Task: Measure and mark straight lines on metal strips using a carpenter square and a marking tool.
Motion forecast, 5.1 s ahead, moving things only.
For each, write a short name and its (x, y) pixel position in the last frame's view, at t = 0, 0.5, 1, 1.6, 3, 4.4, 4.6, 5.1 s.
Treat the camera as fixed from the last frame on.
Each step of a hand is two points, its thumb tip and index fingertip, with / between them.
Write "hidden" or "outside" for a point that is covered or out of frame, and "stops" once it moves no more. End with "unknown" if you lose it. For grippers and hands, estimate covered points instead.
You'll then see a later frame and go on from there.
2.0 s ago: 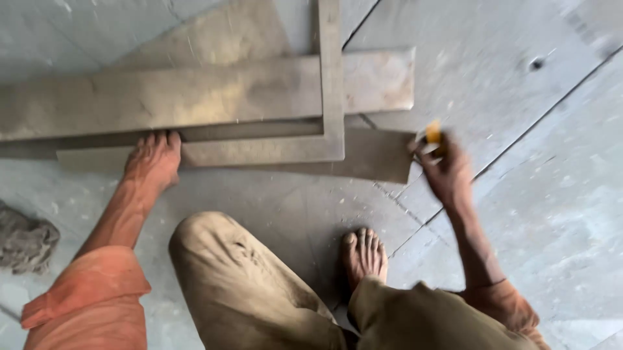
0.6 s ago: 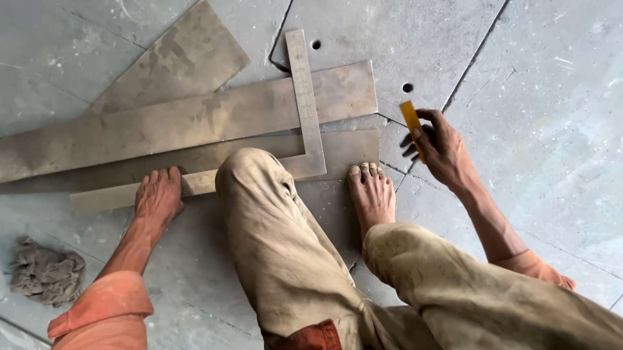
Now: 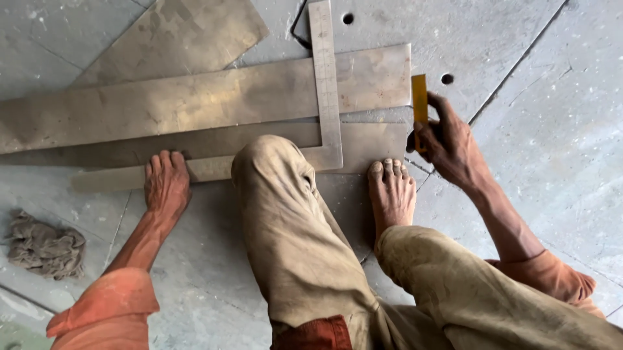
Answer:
steel L-shaped carpenter square: (304, 158) (309, 160) (311, 163) (307, 159) (313, 170) (320, 167) stops
yellow marking tool: (420, 105) (379, 94) (356, 77) (345, 98) (406, 113) (367, 80) (362, 79) (371, 118)
left hand: (176, 177)/(176, 162) (179, 172)/(178, 162) (182, 171)/(181, 162) (180, 171)/(178, 162) (188, 180)/(190, 169) (198, 186)/(198, 177) stops
right hand: (421, 121)/(424, 100) (389, 115)/(387, 85) (365, 94)/(363, 67) (355, 123)/(348, 99) (412, 133)/(411, 102) (374, 98)/(370, 72) (372, 95)/(365, 73) (382, 125)/(367, 106)

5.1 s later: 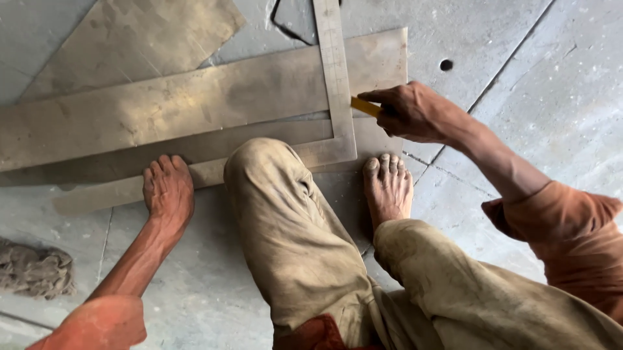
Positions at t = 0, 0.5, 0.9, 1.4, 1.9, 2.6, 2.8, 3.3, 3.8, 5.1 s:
steel L-shaped carpenter square: (311, 154) (313, 157) (311, 152) (322, 154) (127, 89) (328, 63) (320, 85) (315, 72) (317, 67) (326, 56)
yellow marking tool: (367, 107) (365, 126) (353, 118) (427, 68) (395, 92) (424, 3) (401, 41) (402, 33) (404, 32) (429, 54)
long shiny metal strip: (200, 101) (200, 101) (200, 101) (174, 112) (217, 115) (238, 127) stops
left hand: (177, 183)/(175, 175) (176, 182)/(174, 174) (174, 185)/(173, 177) (190, 193)/(183, 161) (43, 244)/outside (190, 127)/(154, 88) (189, 120)/(166, 82) (170, 105)/(159, 82) (173, 99)/(159, 83) (187, 80)/(183, 65)
right hand: (379, 115)/(362, 93) (381, 137)/(356, 115) (373, 136)/(354, 112) (421, 77)/(435, 59) (399, 138)/(404, 62) (420, 35)/outside (398, 57)/(410, 24) (396, 58)/(413, 40) (399, 43)/(418, 29) (445, 60)/(444, 47)

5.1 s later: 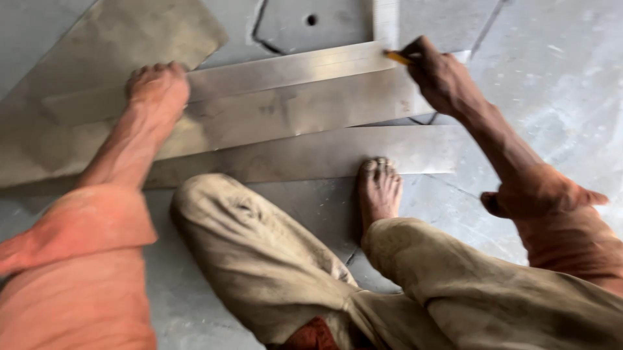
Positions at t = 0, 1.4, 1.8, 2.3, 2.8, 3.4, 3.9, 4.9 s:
steel L-shaped carpenter square: (307, 67) (343, 59) (326, 84) (320, 111) (317, 109) (319, 102) (334, 91) (334, 82)
yellow marking tool: (399, 58) hidden (414, 47) (384, 68) (381, 64) (389, 65) (298, 117) (298, 137)
left hand: (174, 86)/(170, 72) (207, 66)/(204, 54) (205, 95)/(200, 73) (196, 139)/(213, 102) (194, 136)/(212, 103) (198, 138)/(215, 101) (202, 123)/(227, 80) (203, 105)/(228, 68)
right hand: (413, 62)/(411, 52) (313, 127)/(315, 123) (407, 61)/(413, 50) (385, 87)/(397, 77) (382, 86)/(395, 75) (385, 78)/(399, 66) (295, 123)/(292, 109) (299, 132)/(293, 125)

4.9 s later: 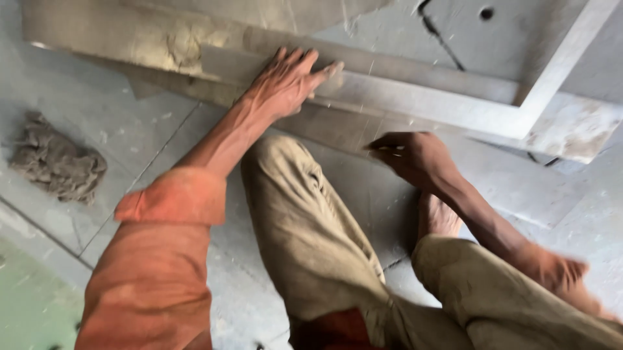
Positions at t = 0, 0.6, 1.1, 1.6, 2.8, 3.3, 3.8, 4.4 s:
steel L-shaped carpenter square: (438, 105) (291, 135) (252, 134) (266, 132) (275, 127) (275, 124) (269, 121) (274, 115)
yellow marking tool: (386, 149) hidden hidden hidden (420, 82) (412, 71) (403, 60) (382, 104)
long shiny metal strip: (336, 60) (322, 80) (341, 64) stops
left hand: (300, 91)/(338, 63) (136, 118)/(142, 98) (148, 107)/(154, 95) (153, 98)/(155, 88) (157, 94)/(166, 77) (157, 87)/(165, 71) (150, 87)/(158, 70) (153, 75)/(157, 65)
right hand: (389, 145)/(384, 136) (531, 169)/(545, 156) (461, 196)/(466, 168) outside (439, 94)/(441, 77) (397, 125)/(403, 94) (413, 84)/(422, 50) (402, 134)/(397, 100)

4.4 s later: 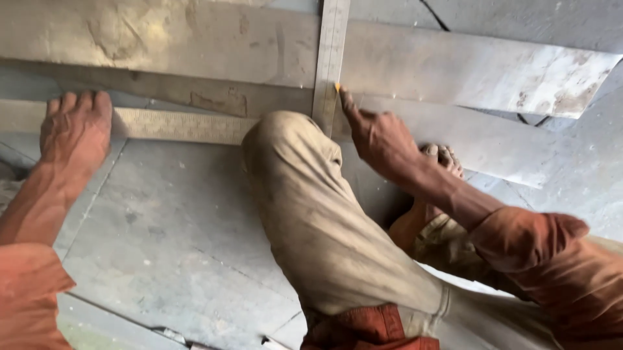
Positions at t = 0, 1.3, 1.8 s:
steel L-shaped carpenter square: (234, 129) outside outside
yellow marking tool: (339, 88) outside outside
left hand: (97, 125)/(98, 115) (92, 43)/(35, 3) outside
right hand: (358, 118)/(343, 84) outside (389, 158)/(378, 128)

